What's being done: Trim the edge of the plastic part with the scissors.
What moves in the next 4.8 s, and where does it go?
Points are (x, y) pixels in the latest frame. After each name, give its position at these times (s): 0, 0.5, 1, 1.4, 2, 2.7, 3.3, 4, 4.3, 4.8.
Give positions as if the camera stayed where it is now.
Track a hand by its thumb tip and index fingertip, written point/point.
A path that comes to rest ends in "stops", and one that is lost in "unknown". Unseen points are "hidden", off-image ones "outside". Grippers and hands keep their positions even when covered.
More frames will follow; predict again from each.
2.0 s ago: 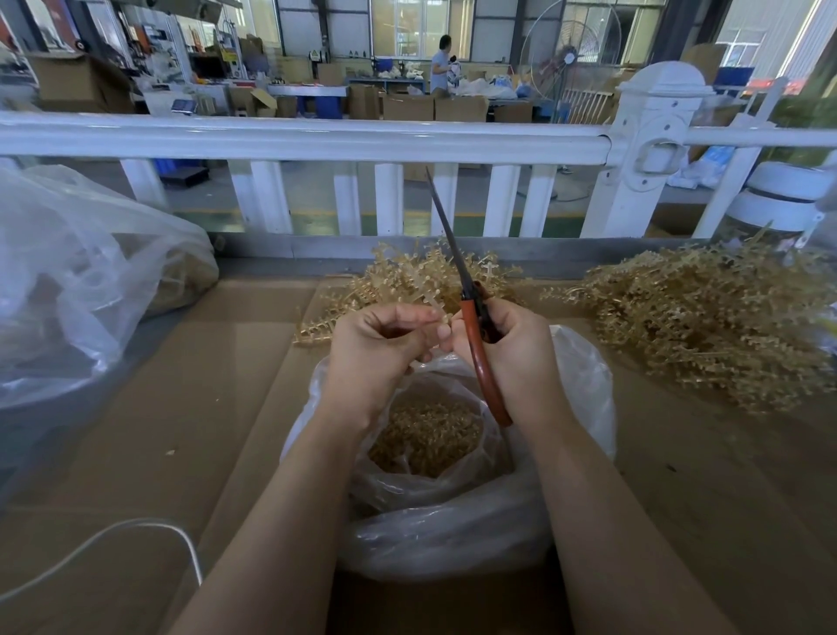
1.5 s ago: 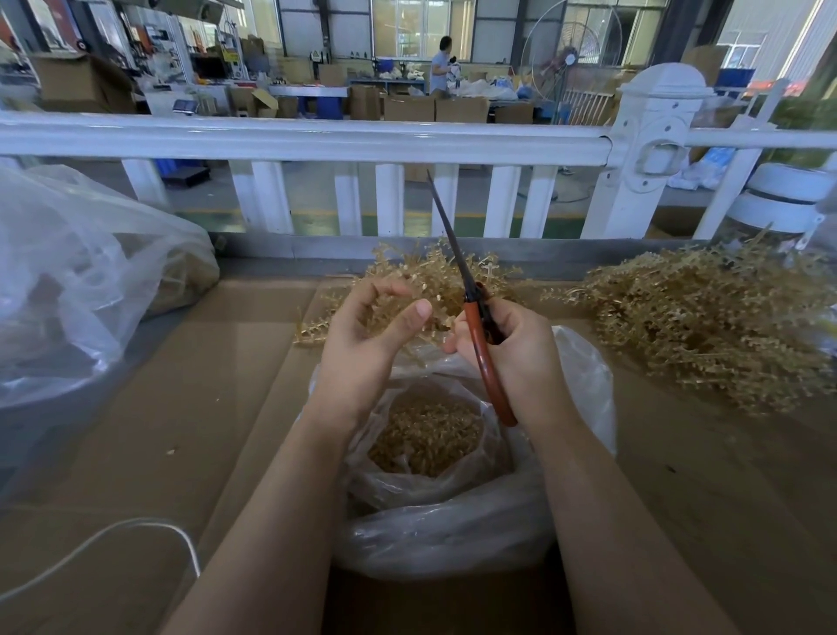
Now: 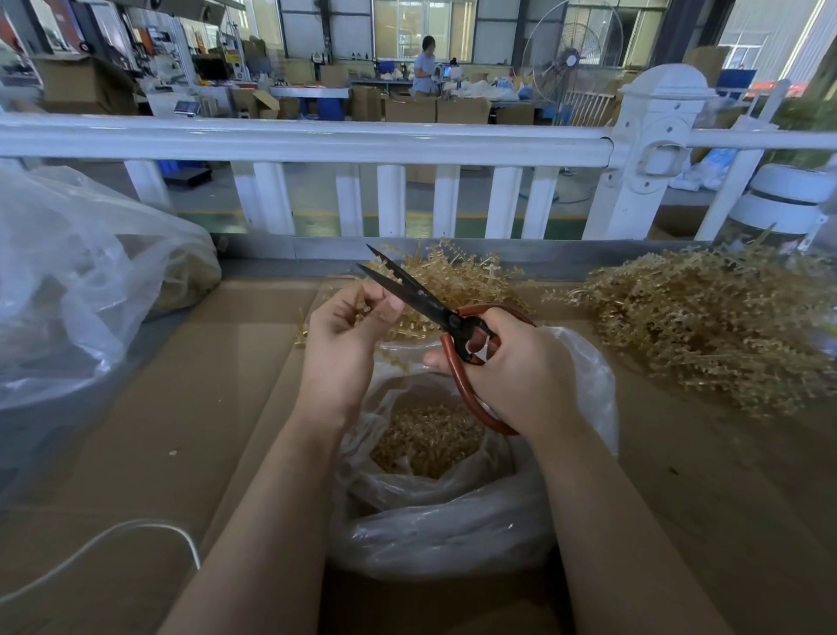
golden plastic sprig: (396, 330) (395, 334) (394, 329) (397, 332) (395, 336) (398, 344) (396, 348) stops
left hand: (398, 303)/(401, 312) (413, 313)/(418, 311) (396, 294)/(392, 302) (396, 295)/(394, 280) (393, 309)/(393, 300) (397, 304)/(403, 307) (397, 309)/(402, 311) (401, 309)/(408, 312) (400, 309)/(408, 316) (400, 318)/(408, 314)

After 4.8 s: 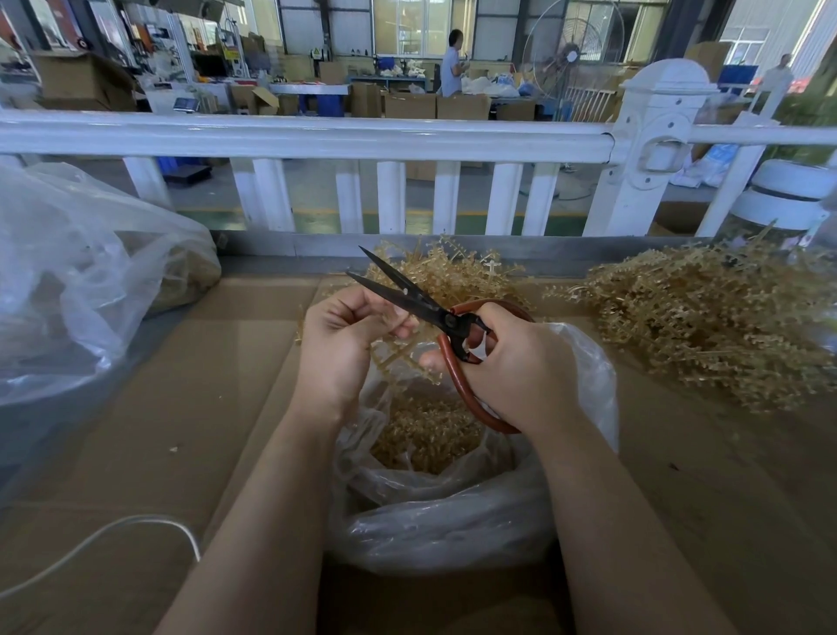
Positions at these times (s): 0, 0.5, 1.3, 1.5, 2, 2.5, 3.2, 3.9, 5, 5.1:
red-handled scissors: (449, 322) (448, 323) (506, 285) (529, 275) (515, 280) (476, 294) (450, 326) stops
golden plastic sprig: (398, 351) (396, 352) (445, 308) (449, 297) (429, 295) (374, 272) (363, 274) (358, 275) (357, 281) (356, 282)
left hand: (397, 316)/(406, 312) (401, 314)/(407, 312) (407, 296)/(379, 265) (435, 320)/(405, 293) (458, 336)/(459, 335) (404, 302)/(405, 298) (393, 303)/(408, 303) (394, 302)/(397, 304) (399, 306)/(402, 309) (399, 306)/(402, 308)
right hand: (424, 345)/(455, 331) (425, 342)/(451, 331) (462, 315)/(466, 321) (480, 302)/(478, 314) (471, 303)/(470, 316) (444, 312)/(467, 333) (422, 351)/(455, 333) stops

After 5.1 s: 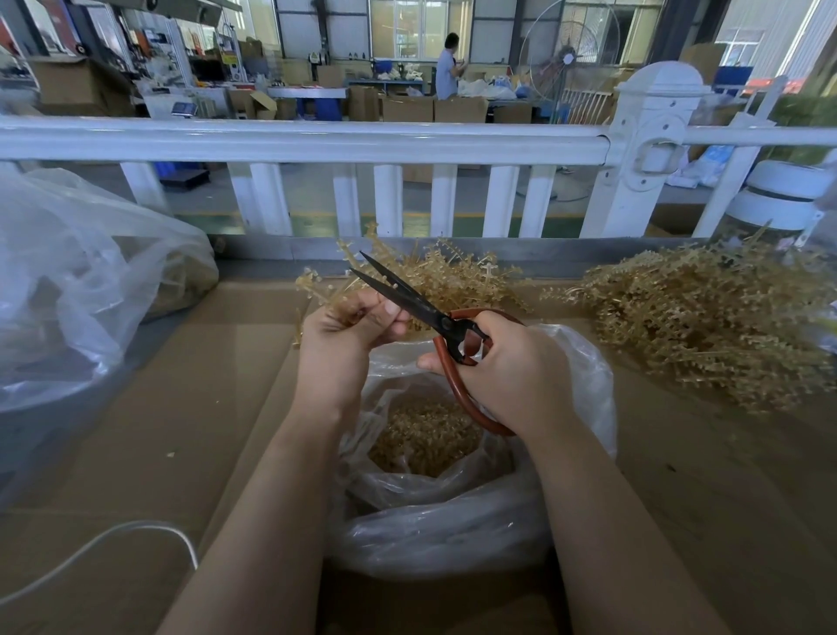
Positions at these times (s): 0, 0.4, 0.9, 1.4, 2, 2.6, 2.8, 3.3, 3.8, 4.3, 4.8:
left hand: (396, 308)/(400, 310) (383, 297)/(385, 293) (376, 294)/(381, 291) (384, 301)/(388, 296) (386, 300)/(394, 295) (386, 300)/(389, 294) (388, 300)/(388, 293) (400, 309)/(402, 308) (398, 304)/(397, 308) (390, 304)/(391, 303) (393, 302)/(393, 302)

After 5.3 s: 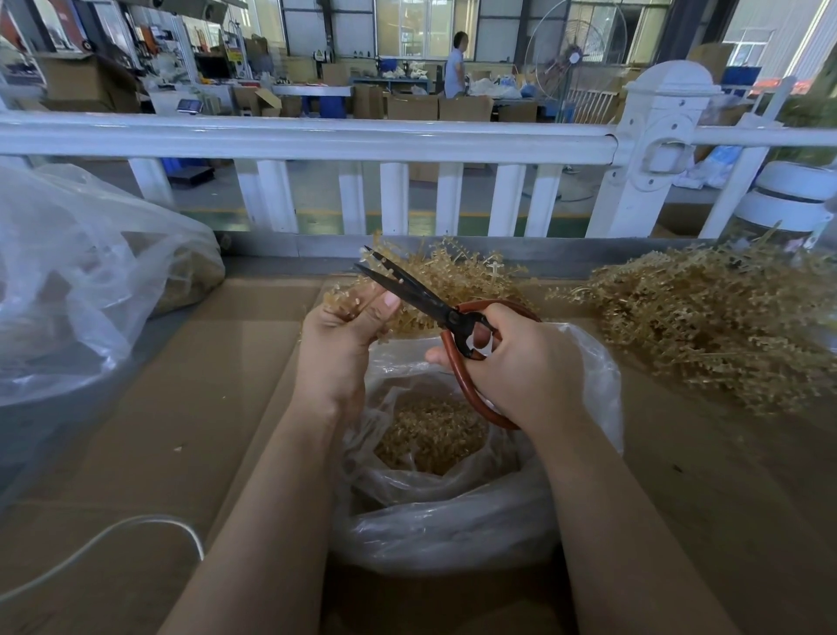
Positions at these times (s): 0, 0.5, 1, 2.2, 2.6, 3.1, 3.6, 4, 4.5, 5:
golden plastic sprig: (365, 288) (363, 289) (366, 296) (392, 296) (391, 295) (392, 300) (396, 296) (404, 298) (404, 300) (402, 307)
left hand: (398, 298)/(399, 284) (397, 297)/(401, 284) (386, 288)/(381, 287) (396, 307)/(401, 298) (400, 311)/(403, 306) (400, 304)/(406, 309) (400, 304)/(403, 307) (406, 307)/(408, 301) (396, 293)/(402, 285) (392, 297)/(396, 293)

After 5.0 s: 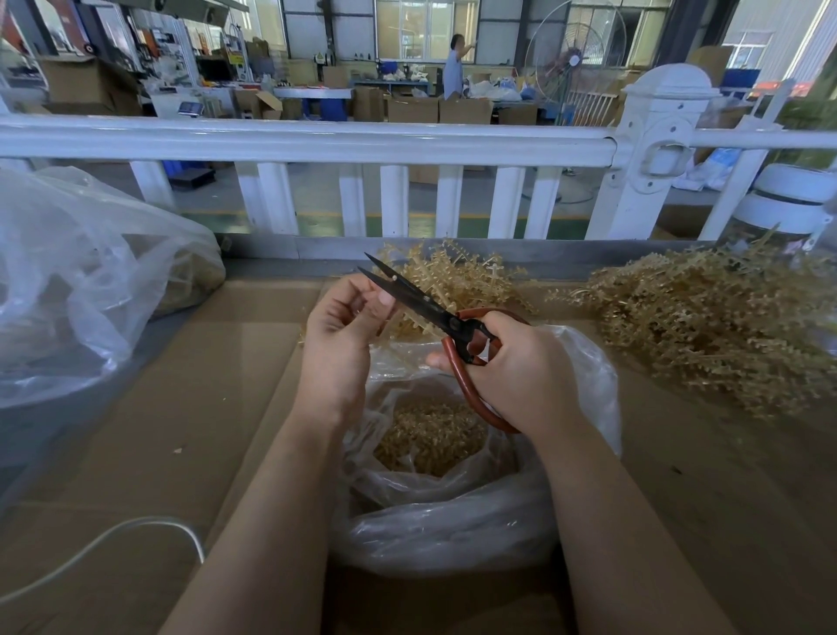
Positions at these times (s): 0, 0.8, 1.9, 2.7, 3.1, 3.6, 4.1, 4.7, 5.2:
red-handled scissors: (454, 325) (452, 322) (457, 311) (482, 291) (464, 311) (451, 328) stops
golden plastic sprig: (402, 309) (409, 327) (413, 346) (429, 319) (396, 281) (378, 276) (377, 274) (384, 277) (385, 277)
left hand: (392, 298)/(396, 295) (407, 306)/(420, 295) (409, 313)/(412, 311) (445, 352)/(451, 349) (410, 316)/(414, 303) (401, 311)/(402, 291) (401, 308)/(398, 286) (407, 312)/(408, 301) (406, 311)/(407, 302)
right hand: (428, 350)/(456, 336) (426, 351)/(458, 341) (439, 331)/(450, 342) (454, 314)/(465, 329) (432, 332)/(456, 338) (424, 354)/(453, 338) stops

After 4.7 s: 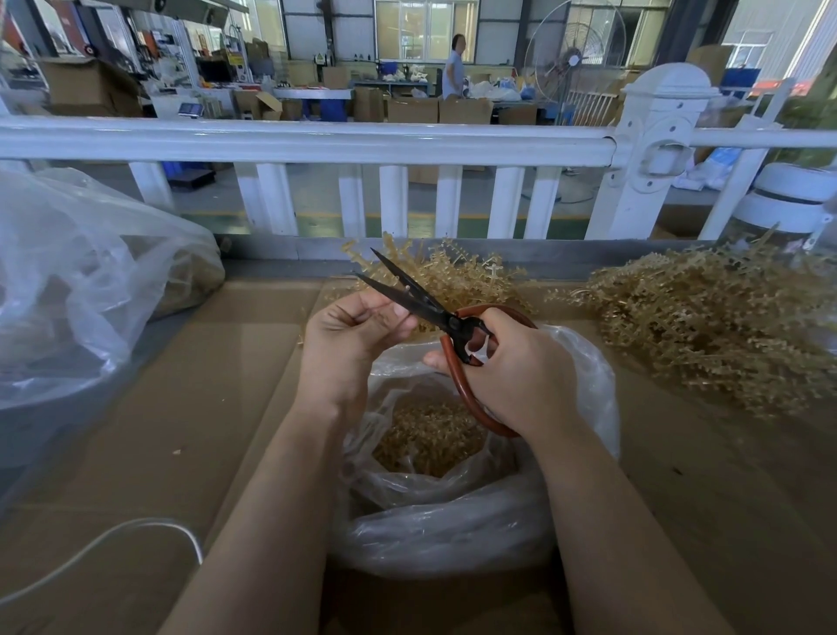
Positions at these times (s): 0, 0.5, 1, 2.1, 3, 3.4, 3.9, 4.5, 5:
red-handled scissors: (452, 323) (453, 324) (455, 323) (469, 310) (459, 304) (460, 311) (452, 326) stops
golden plastic sprig: (382, 278) (383, 277) (392, 286) (411, 294) (431, 320) (422, 315) (399, 305) (393, 298) (391, 302)
left hand: (406, 312)/(407, 302) (404, 311)/(405, 302) (410, 319)/(409, 318) (421, 324)/(423, 299) (421, 313)/(424, 320) (411, 312)/(410, 309) (398, 312)/(389, 309) (394, 310)/(393, 296) (387, 309)/(383, 302)
right hand: (425, 350)/(459, 338) (425, 351)/(459, 343) (429, 347)/(462, 336) (441, 330)/(468, 348) (441, 339)/(449, 339) (431, 335)/(451, 335) (423, 356)/(454, 335) stops

